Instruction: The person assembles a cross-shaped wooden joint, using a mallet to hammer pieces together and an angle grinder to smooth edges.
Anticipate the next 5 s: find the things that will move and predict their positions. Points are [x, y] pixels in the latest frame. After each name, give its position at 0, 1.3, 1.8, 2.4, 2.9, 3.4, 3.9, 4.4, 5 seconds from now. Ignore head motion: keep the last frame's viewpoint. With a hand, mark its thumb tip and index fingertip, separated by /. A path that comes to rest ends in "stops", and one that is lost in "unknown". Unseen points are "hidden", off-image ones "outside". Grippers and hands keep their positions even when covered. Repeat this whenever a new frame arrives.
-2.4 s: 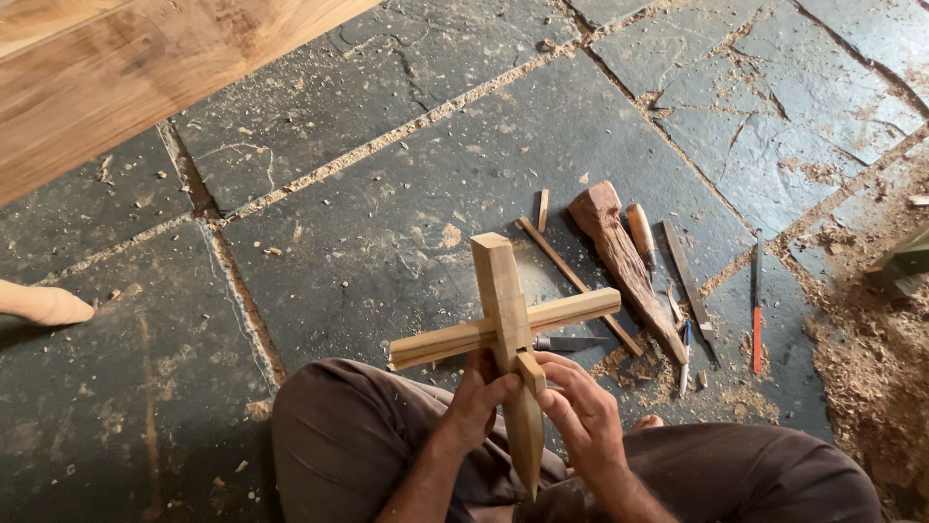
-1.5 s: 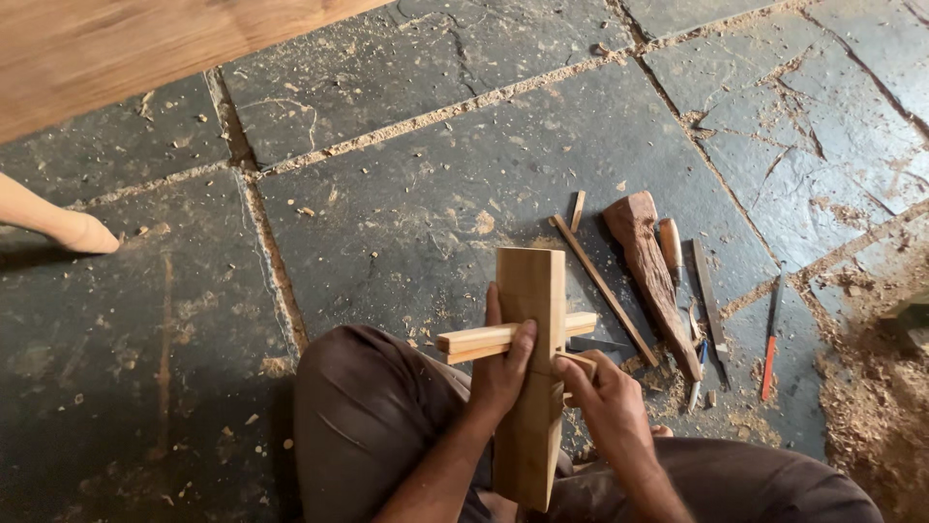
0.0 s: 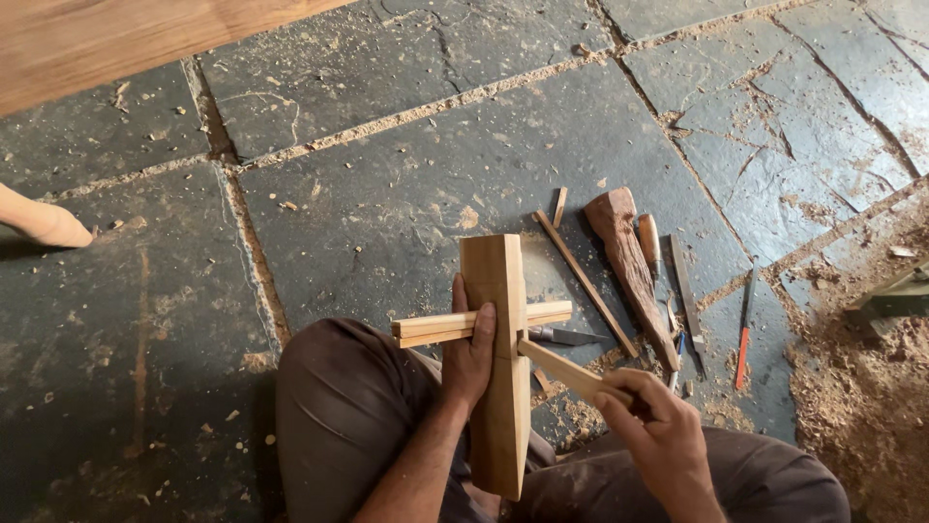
cross-shaped wooden joint: [498, 349] [511, 349] [533, 356] [477, 319] [476, 305] stops
small wooden wedge: [569, 373] [529, 381] [580, 357] [491, 317] [486, 300] [490, 294] [495, 301] [488, 305] [484, 304]
club-shaped wooden mallet: [630, 272] [630, 272] [630, 272] [616, 260] [629, 228] [613, 317] [616, 328] [558, 318] [551, 323]
left hand: [488, 310]/[456, 280] [489, 321]/[499, 292] [513, 341]/[519, 307] [452, 313]/[471, 315] [451, 300]/[471, 299] [447, 297]/[456, 293] [447, 299]/[458, 293] stops
right hand: [603, 399]/[608, 378] [542, 389]/[536, 367] [560, 373]/[555, 359] [632, 309]/[652, 298] [613, 321]/[624, 329] [592, 369]/[643, 330] [588, 372]/[626, 333] [583, 379]/[616, 329] [572, 378]/[609, 332]

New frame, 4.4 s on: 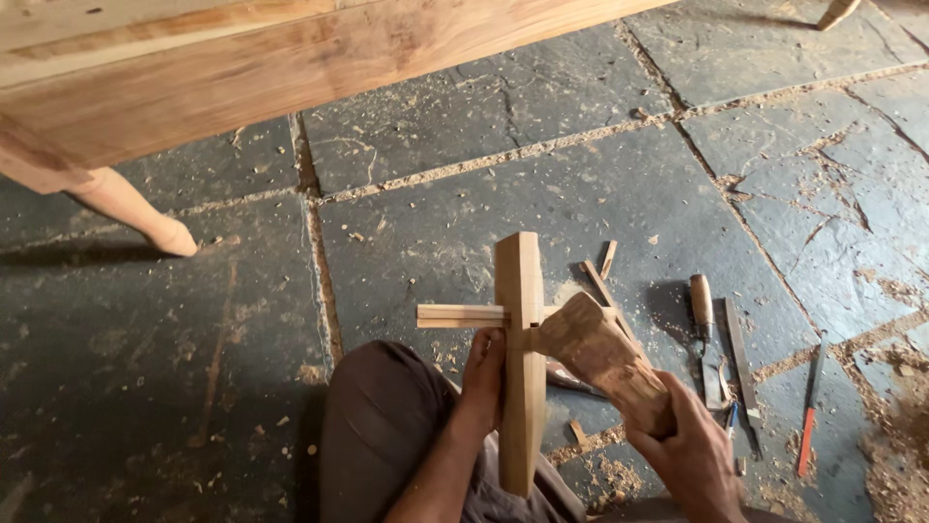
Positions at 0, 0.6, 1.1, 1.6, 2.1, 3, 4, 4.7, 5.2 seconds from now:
cross-shaped wooden joint: [521, 346] [521, 343] [521, 343] [515, 340] [555, 353] [565, 345] [616, 359] [585, 348] [563, 343]
small wooden wedge: [537, 340] [533, 339] [539, 340] [530, 334] [578, 338] [573, 329] [659, 343] [613, 348] [563, 355]
club-shaped wooden mallet: [607, 360] [599, 364] [607, 367] [647, 328] [670, 374] stops
left hand: [496, 333]/[507, 332] [497, 332]/[510, 332] [499, 329]/[517, 326] [487, 334]/[511, 332] [526, 354]/[532, 343] [507, 315]/[497, 328] [523, 319]/[524, 295] [564, 361]/[571, 322] [554, 352]/[566, 345]
right hand: [630, 427]/[668, 378] [619, 425]/[661, 382] [620, 424]/[656, 372] [636, 373]/[662, 358] [563, 418]/[550, 381] [578, 424]/[572, 363] [667, 432]/[576, 387] [577, 430]/[576, 385] [540, 427]/[579, 367]

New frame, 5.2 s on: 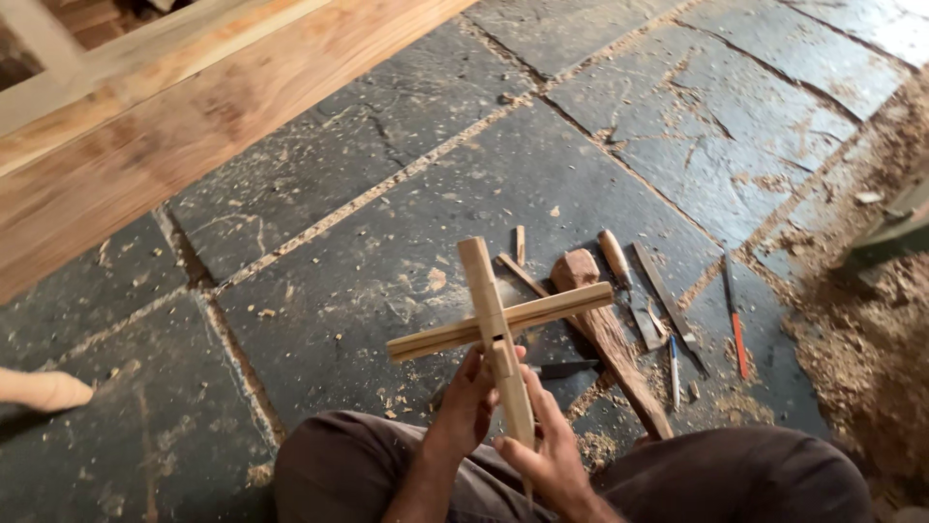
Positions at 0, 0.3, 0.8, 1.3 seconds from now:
small wooden wedge: [502, 360] [495, 366] [490, 356] [524, 332]
left hand: [491, 361]/[505, 347] [489, 368]/[507, 348] [486, 362]/[499, 347] [473, 351]/[468, 332]
right hand: [497, 442]/[521, 366] [493, 447]/[527, 368] [497, 442]/[521, 368] [534, 422]/[506, 389]

